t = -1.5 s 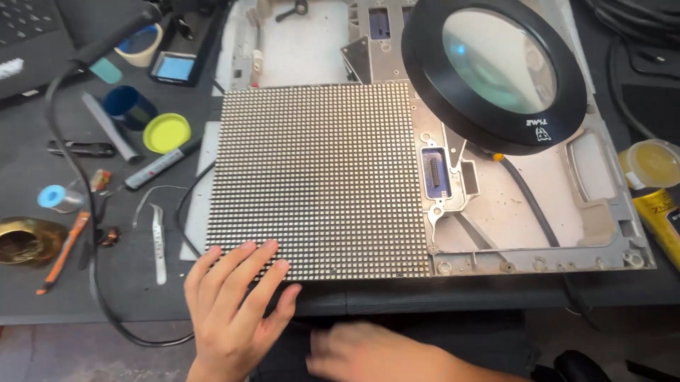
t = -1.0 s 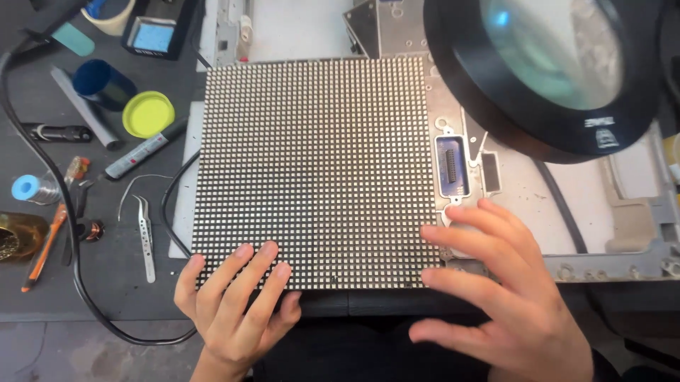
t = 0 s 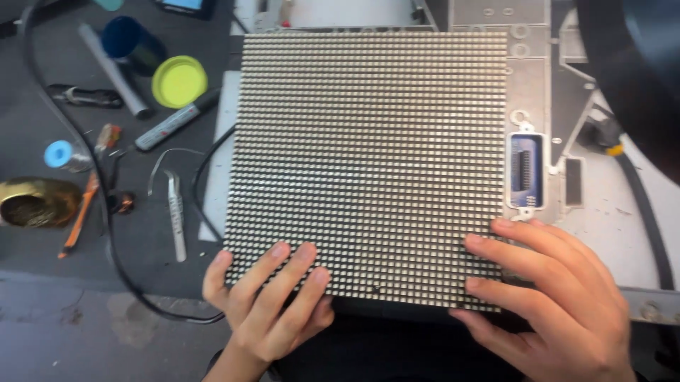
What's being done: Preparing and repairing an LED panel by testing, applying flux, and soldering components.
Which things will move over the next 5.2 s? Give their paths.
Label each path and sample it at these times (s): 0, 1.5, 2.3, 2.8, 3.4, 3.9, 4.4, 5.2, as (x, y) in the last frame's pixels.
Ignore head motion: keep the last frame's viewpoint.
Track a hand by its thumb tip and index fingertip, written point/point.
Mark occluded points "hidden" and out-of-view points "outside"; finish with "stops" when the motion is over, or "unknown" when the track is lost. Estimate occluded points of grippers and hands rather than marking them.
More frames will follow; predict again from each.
left hand: (325, 303)/(325, 272) (318, 303)/(322, 273) (325, 301)/(281, 258) (312, 271)/(285, 232) (434, 286)/(453, 283) (471, 315)/(452, 322) outside/(457, 338) (480, 363)/(459, 350)
right hand: (456, 304)/(473, 285) (447, 306)/(476, 281) (460, 323)/(510, 260) outside (642, 371)/(524, 297) (668, 346)/(536, 260) (606, 300)/(528, 239) (605, 330)/(535, 259)

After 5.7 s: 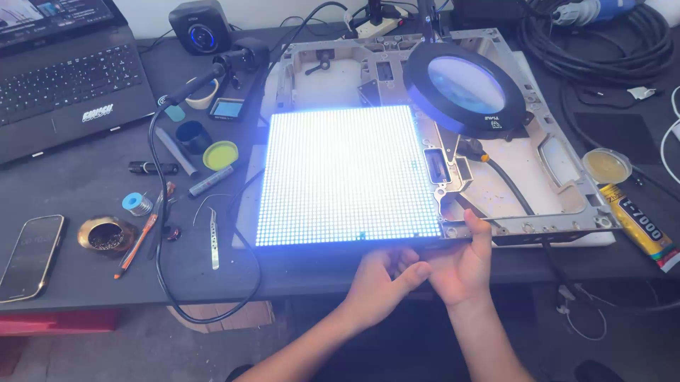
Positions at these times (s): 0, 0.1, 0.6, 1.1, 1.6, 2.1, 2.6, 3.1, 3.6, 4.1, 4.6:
left hand: (427, 267)/(417, 268) (426, 266)/(417, 269) (428, 265)/(419, 270) (426, 265)/(415, 264) (431, 306)/(425, 302) (364, 248)/(349, 199) (358, 239)/(344, 202) (357, 237)/(339, 209) (377, 250)/(337, 176) (383, 245)/(342, 175) (385, 245)/(343, 179)
right hand: (467, 210)/(444, 199) (467, 210)/(445, 208) (469, 210)/(437, 195) (468, 205)/(432, 189) (462, 210)/(434, 192) (454, 199)/(424, 172) (442, 199)/(424, 177) (469, 242)/(440, 221) (496, 301)/(489, 266) (438, 236)/(441, 233) (442, 245)/(440, 238)

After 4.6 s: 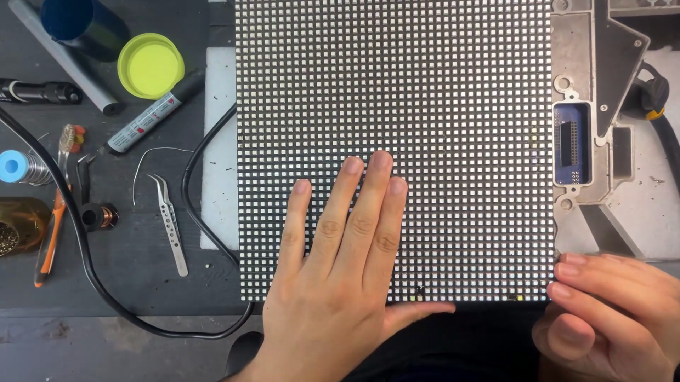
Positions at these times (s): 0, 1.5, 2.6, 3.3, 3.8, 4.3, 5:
left hand: (466, 306)/(397, 178) (415, 293)/(425, 325) (400, 287)/(392, 306) (398, 286)/(392, 304) (453, 365)/(500, 332) (446, 349)/(456, 283) (399, 293)/(407, 247)
right hand: (581, 326)/(564, 287) (591, 338)/(565, 306) (597, 344)/(567, 310) (597, 346)/(568, 310) (597, 348)/(566, 308) (595, 351)/(567, 310) (594, 348)/(561, 310)

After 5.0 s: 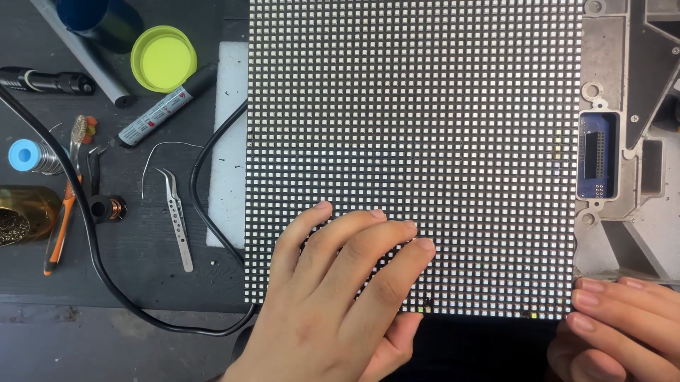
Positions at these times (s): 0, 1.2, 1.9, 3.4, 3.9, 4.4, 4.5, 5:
blue solder wire spool: (35, 156) (35, 156) (35, 156) (35, 156) (35, 156) (35, 156) (32, 144) outside
left hand: (413, 298)/(423, 250) (411, 300)/(415, 280) (413, 299)/(413, 277) (243, 274)/(220, 298) outside (35, 167)/(17, 139) (35, 155)/(23, 134) outside
right hand: (618, 366)/(581, 323) (617, 369)/(585, 326) (621, 371)/(585, 324) (646, 381)/(594, 334) unknown

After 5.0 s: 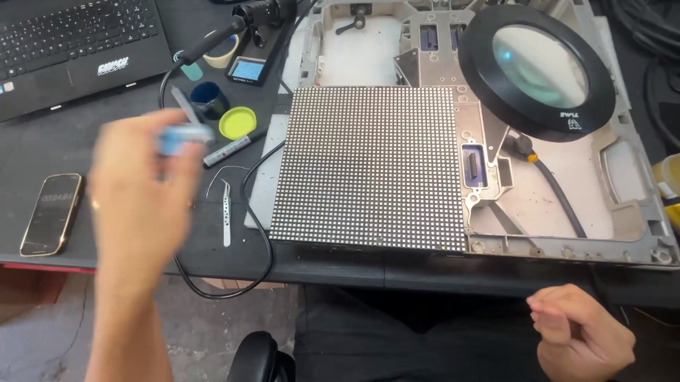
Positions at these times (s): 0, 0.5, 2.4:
blue solder wire spool: (183, 138) (402, 196) (384, 182)
round tub of amber flux: (668, 177) (668, 177) (499, 179)
left hand: (194, 147)/(184, 120) (386, 203)/(410, 197) (379, 271)/(347, 161)
right hand: (545, 298)/(534, 315) (525, 321)/(517, 324) (506, 206)/(506, 140)

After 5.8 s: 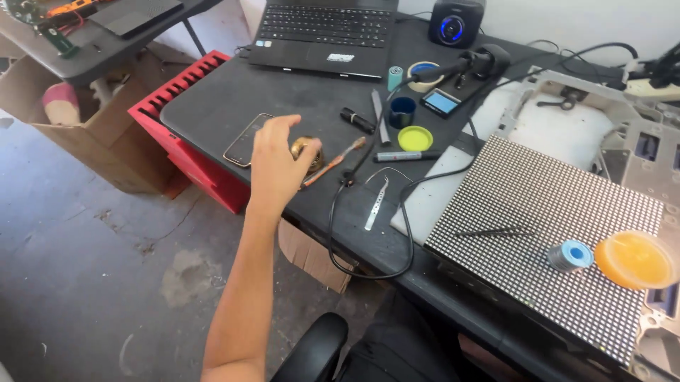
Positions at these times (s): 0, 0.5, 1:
small copper wire spool: (346, 178) (350, 175) (389, 153)
left hand: (316, 144)/(299, 119) (343, 184)/(356, 166) (383, 162)/(394, 148)

